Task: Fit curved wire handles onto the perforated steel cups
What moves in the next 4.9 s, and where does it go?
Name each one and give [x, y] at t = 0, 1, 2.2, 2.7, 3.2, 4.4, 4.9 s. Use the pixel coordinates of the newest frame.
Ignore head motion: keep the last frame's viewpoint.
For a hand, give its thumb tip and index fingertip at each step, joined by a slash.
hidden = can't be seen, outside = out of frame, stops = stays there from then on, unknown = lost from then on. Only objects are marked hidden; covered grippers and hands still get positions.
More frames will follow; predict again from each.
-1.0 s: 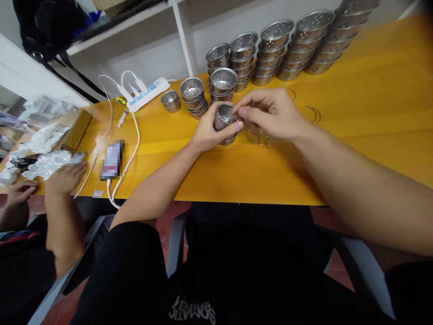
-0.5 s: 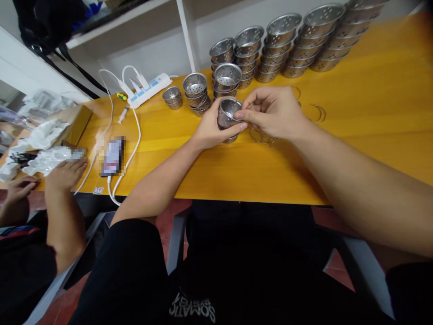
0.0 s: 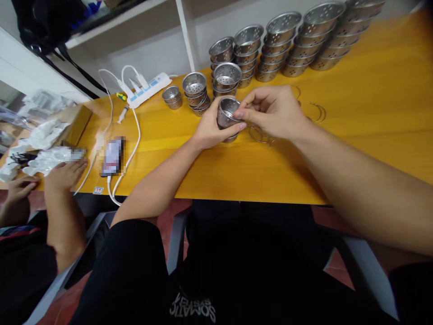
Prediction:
perforated steel cup: [229, 112] [226, 108] [250, 95] stops
perforated steel cup: [231, 136] [231, 136] [227, 119] stops
curved wire handle: hidden hidden hidden [257, 129] [259, 129] [255, 118] [255, 116]
left hand: [240, 127]/[234, 97] [240, 120]/[230, 91] [239, 136]/[228, 110] [240, 134]/[226, 109] stops
right hand: [229, 117]/[237, 112] [223, 135]/[229, 119] [251, 105]/[253, 96] [256, 129]/[262, 127] [259, 134]/[264, 133] [251, 123]/[248, 115] [256, 120]/[253, 118]

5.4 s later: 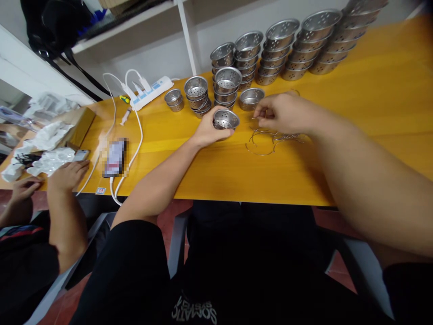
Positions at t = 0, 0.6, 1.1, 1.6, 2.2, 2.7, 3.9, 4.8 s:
perforated steel cup: [226, 119] [231, 121] [230, 122] [231, 120] [233, 126] [225, 116] [224, 113] [224, 112]
curved wire handle: [254, 118] [254, 118] [253, 118] [253, 118] [254, 119] [256, 111] [256, 107] [252, 104]
left hand: [234, 132]/[228, 114] [243, 133]/[234, 115] [246, 132]/[233, 118] [244, 131]/[233, 113] [240, 147]/[237, 117] [236, 131]/[228, 103] [238, 123]/[225, 98] [239, 121]/[225, 98]
right hand: [255, 123]/[254, 120] [257, 122]/[253, 120] [255, 121]/[252, 120] [257, 121]/[254, 120] [257, 122]/[253, 121] [257, 117]/[254, 114] [253, 113]/[251, 110] [246, 108]/[248, 107]

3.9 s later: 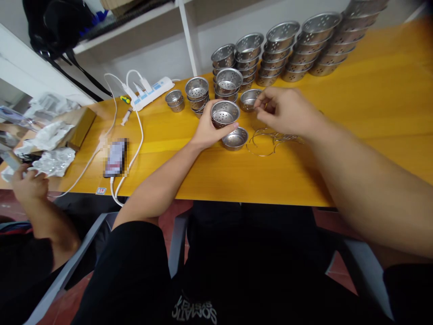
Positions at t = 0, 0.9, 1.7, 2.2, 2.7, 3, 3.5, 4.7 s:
perforated steel cup: [225, 114] [224, 113] [235, 117] [236, 118] [236, 117] [235, 118] [232, 117] [228, 113]
curved wire handle: [257, 108] [253, 105] [243, 108] [244, 108] [245, 109] [243, 109] [236, 119] [231, 117]
left hand: [238, 123]/[225, 98] [239, 121]/[226, 99] [248, 132]/[235, 99] [249, 132]/[235, 101] [249, 129]/[235, 101] [247, 126]/[236, 102] [241, 126]/[234, 104] [239, 124]/[228, 97]
right hand: [254, 114]/[252, 111] [247, 109]/[248, 108] [230, 106]/[242, 109] [230, 107]/[241, 109] [230, 106]/[242, 109] [230, 106]/[240, 108] [234, 120]/[242, 115] [232, 120]/[237, 116]

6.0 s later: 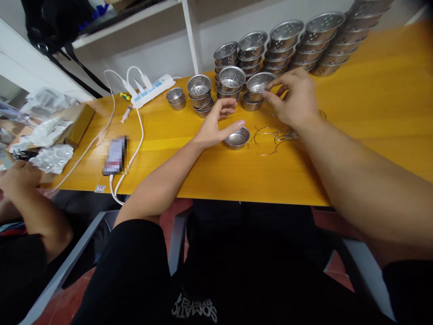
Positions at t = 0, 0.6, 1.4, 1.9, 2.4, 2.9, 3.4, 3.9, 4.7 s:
perforated steel cup: [237, 138] [237, 138] [234, 127] [233, 119] [229, 116] [228, 113] [231, 114] [239, 118] [232, 116]
curved wire handle: hidden hidden hidden [292, 111] [284, 83] [261, 99] [253, 102] [245, 110] [241, 115]
left hand: [240, 126]/[235, 103] [242, 127]/[237, 109] [236, 144]/[236, 118] [240, 137]/[234, 108] [243, 128]/[234, 100] [244, 127]/[234, 97] [239, 129]/[232, 101] [249, 137]/[237, 101] [245, 126]/[237, 108]

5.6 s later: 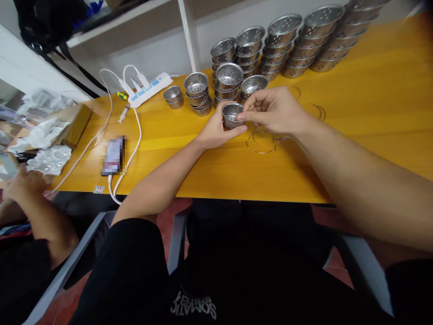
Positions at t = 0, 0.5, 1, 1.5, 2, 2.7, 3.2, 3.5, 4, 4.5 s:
perforated steel cup: [233, 115] [229, 111] [231, 110] [276, 58] [257, 77] stops
perforated steel cup: [173, 93] [173, 93] [173, 93] [173, 93] [173, 93] [172, 94] [174, 101] [175, 103] [172, 98] [170, 82]
left hand: [244, 127]/[236, 102] [241, 122]/[230, 95] [240, 124]/[234, 92] [238, 118]/[230, 91] [237, 122]/[234, 98] [185, 93]/[167, 85] [182, 106]/[168, 99] [184, 106]/[171, 101] [182, 100]/[166, 94] [192, 83]/[179, 70]
right hand: [230, 122]/[244, 115] [235, 113]/[239, 113] [228, 127]/[236, 118] [270, 75]/[274, 69] [256, 90]/[257, 82] [262, 89]/[270, 66] [288, 74]/[287, 70] [281, 84]/[286, 81] [285, 120]/[291, 119] [282, 110]/[292, 106]

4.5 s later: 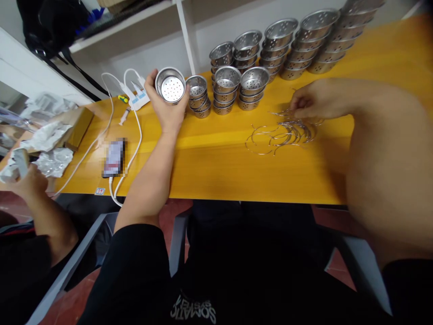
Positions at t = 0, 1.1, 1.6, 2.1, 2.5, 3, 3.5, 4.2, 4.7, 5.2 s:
perforated steel cup: [170, 86] [221, 107] [228, 110] [231, 114] [232, 115] [226, 113] [231, 115] [229, 115] stops
curved wire handle: [287, 112] [269, 85] [246, 97] [242, 103] [243, 105] [238, 112] [233, 119] [232, 119] [230, 118] [230, 117]
left hand: [192, 86]/[179, 73] [232, 119]/[219, 88] [234, 123]/[224, 90] [243, 132]/[229, 95] [245, 131]/[231, 95] [235, 123]/[231, 104] [238, 125]/[234, 103] [240, 127]/[232, 103] [235, 127]/[228, 98] [237, 122]/[228, 94]
right hand: [282, 111]/[291, 107] [252, 88]/[259, 87] [236, 103]/[247, 102] [230, 105]/[239, 107] [230, 105]/[238, 106] unknown

